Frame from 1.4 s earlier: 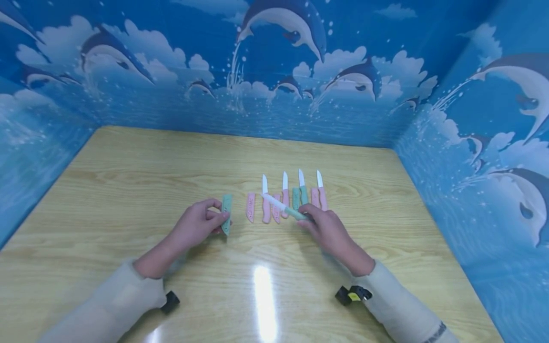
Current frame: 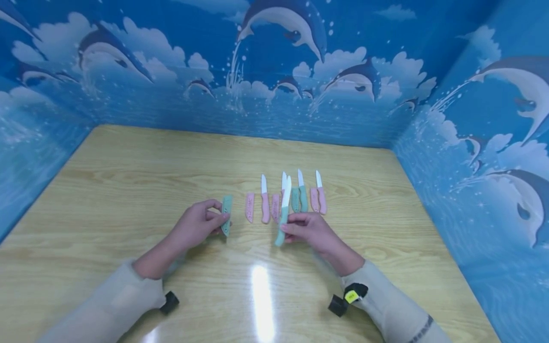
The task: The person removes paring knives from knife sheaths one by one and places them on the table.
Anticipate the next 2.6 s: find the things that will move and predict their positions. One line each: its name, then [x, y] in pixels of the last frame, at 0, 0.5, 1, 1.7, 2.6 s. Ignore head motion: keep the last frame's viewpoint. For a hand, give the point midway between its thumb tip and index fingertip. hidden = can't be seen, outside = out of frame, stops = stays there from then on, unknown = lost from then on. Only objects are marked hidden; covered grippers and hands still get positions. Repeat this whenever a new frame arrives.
green knife sheath: [226, 215] [226, 213] [224, 201] stops
green-handled paring knife: [285, 211] [270, 199] [251, 190] [240, 192] [237, 197]
left hand: [225, 215] [225, 212] [221, 197] [222, 198] [221, 203]
right hand: [280, 227] [266, 214] [248, 205] [239, 196] [238, 196]

